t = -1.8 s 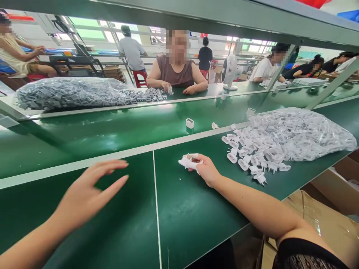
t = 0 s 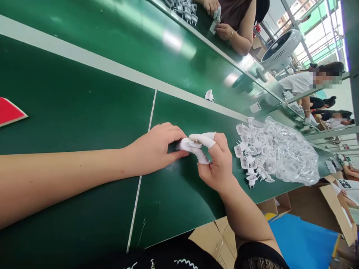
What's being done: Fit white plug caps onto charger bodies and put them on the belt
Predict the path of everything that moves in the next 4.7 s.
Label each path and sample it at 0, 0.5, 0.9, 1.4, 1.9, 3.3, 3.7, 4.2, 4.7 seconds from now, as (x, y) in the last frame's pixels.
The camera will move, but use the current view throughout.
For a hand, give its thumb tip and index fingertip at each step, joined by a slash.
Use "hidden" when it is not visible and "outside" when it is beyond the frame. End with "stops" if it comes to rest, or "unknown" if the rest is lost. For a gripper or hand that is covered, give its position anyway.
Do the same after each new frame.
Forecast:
white charger body: (181, 146) (178, 145) (176, 146) (191, 157) (223, 176) outside stops
white charger body: (255, 108) (255, 108) (255, 108) (255, 108) (255, 108) (255, 108) (255, 108) (197, 85) (182, 139)
white plug cap: (209, 96) (209, 96) (209, 96) (209, 96) (209, 96) (195, 119) (207, 122) (206, 120) (199, 127)
left hand: (192, 151)/(188, 147) (191, 152)/(187, 148) (189, 151)/(187, 147) (192, 153)/(194, 142) (190, 157)/(194, 156) (215, 118)/(205, 121) (211, 100)/(204, 85) (207, 94)/(207, 87) (195, 155)/(197, 136)
right hand: (200, 148)/(189, 137) (200, 147)/(191, 138) (203, 148)/(189, 141) (200, 149)/(194, 134) (198, 148)/(193, 145) (200, 136)/(212, 117) (223, 130)/(230, 120) (227, 130)/(227, 119) (216, 140)/(217, 132)

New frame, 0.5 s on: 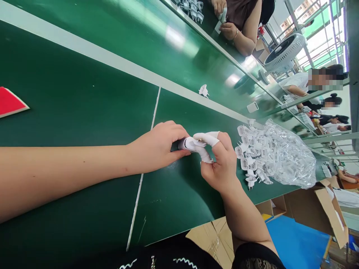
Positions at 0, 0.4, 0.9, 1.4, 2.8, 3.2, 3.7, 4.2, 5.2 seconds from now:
white charger body: (183, 144) (181, 145) (199, 156) (236, 177) outside stops
white charger body: (252, 107) (252, 107) (252, 107) (252, 107) (252, 107) (252, 107) (200, 85) (183, 138) (183, 143)
white plug cap: (204, 90) (204, 90) (204, 90) (204, 90) (197, 118) (209, 122) (209, 120) (202, 127) (190, 143)
left hand: (193, 151)/(190, 147) (192, 150)/(189, 146) (194, 153)/(197, 141) (193, 156)/(196, 156) (219, 118)/(209, 121) (214, 100)/(208, 85) (210, 94)/(211, 87) (198, 154)/(199, 135) (198, 153)/(193, 150)
right hand: (204, 147)/(195, 137) (206, 147)/(193, 140) (203, 148)/(197, 134) (200, 148)/(197, 145) (203, 136)/(216, 117) (225, 130)/(232, 121) (230, 131)/(230, 120) (220, 140)/(221, 132) (203, 144)/(196, 140)

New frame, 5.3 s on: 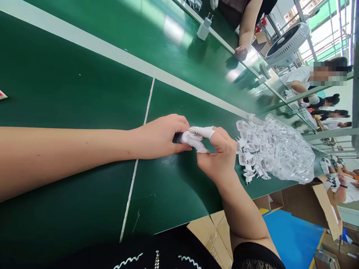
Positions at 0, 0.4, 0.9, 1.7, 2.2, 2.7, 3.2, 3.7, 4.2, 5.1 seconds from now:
white charger body: (181, 137) (184, 139) (192, 140) (211, 108) (200, 58) (90, 8) stops
white plug cap: (187, 137) (193, 139) (196, 147) (211, 90) (201, 45) outside stops
small red card with grey back: (2, 95) (2, 95) (2, 95) (2, 95) (2, 95) (2, 95) (74, 109) (122, 156) (137, 109) (176, 149)
left hand: (194, 147)/(190, 144) (192, 145)/(192, 141) (189, 138)/(201, 135) (191, 104)/(175, 86) (188, 66)/(171, 50) outside (95, 109)/(94, 105) (123, 165)/(140, 162) (138, 124)/(148, 121) (176, 145)/(177, 151)
right hand: (199, 138)/(192, 134) (191, 139)/(201, 117) (195, 143)/(198, 136) (192, 130)/(193, 120) (189, 131)/(189, 120) (191, 136)/(188, 123) (191, 137)/(189, 125) (189, 139)/(187, 128) (190, 139)/(186, 127) (210, 119)/(209, 112)

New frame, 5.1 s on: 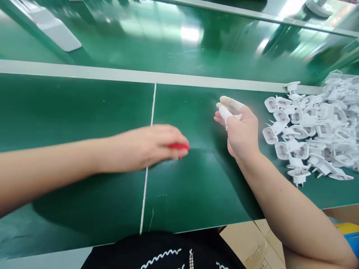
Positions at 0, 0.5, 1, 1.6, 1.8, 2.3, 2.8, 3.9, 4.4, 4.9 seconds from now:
small red card with grey back: (179, 147) (178, 141) (111, 123) (104, 115) (100, 113) (98, 113) (100, 112) (91, 107) (91, 109) (96, 111)
left hand: (178, 142)/(185, 148) (174, 145)/(183, 150) (124, 132)/(124, 119) (104, 101)/(108, 98) (97, 95)/(104, 94) (99, 108)/(98, 102) (111, 119)/(109, 106) (98, 109)/(104, 97) (100, 108)/(106, 102) (100, 107)/(108, 101)
right hand: (220, 106)/(219, 97) (220, 105)/(218, 100) (231, 92)/(197, 103) (237, 95)/(202, 109) (231, 98)/(204, 109) (227, 101)/(205, 110) (224, 103)/(203, 112) (221, 105)/(202, 114) (221, 106)/(202, 116) (219, 106)/(201, 116)

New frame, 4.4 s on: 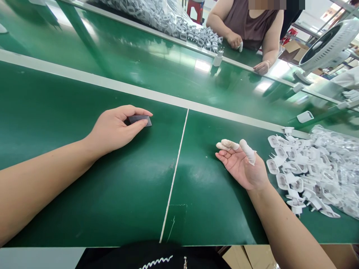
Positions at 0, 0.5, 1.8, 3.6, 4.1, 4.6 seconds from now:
small red card with grey back: (140, 121) (143, 123) (113, 98) hidden hidden (125, 121)
white plug cap: hidden hidden hidden hidden (273, 141) (243, 135)
left hand: (148, 121)/(150, 117) (149, 122)/(151, 116) (123, 107)/(123, 91) unknown
right hand: (242, 138)/(226, 143) (241, 138)/(225, 142) (244, 142)/(230, 144) (302, 185)/(305, 177) (280, 149)/(276, 138) (240, 137)/(242, 128)

